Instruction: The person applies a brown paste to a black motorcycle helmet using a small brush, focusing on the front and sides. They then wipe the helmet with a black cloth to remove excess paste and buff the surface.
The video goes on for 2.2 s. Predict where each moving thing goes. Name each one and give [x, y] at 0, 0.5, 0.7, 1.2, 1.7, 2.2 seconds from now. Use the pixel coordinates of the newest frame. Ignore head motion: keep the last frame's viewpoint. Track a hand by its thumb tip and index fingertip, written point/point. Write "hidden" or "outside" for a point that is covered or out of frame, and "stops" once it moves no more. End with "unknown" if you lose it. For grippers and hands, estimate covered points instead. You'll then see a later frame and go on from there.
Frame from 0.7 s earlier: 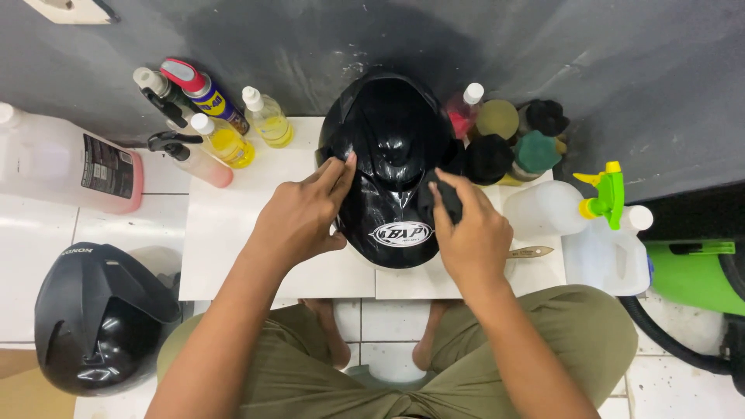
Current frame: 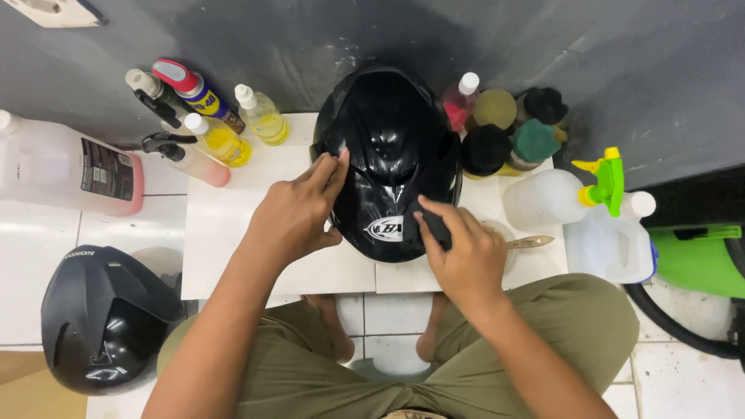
black cloth: [427, 226] [434, 219] [455, 182] [447, 192] [424, 193] [415, 100]
right hand: [414, 215]/[417, 204] [427, 209]/[429, 198] [446, 171]/[447, 160] [436, 181]/[438, 170] [423, 182]/[425, 170] [412, 99]/[410, 94]

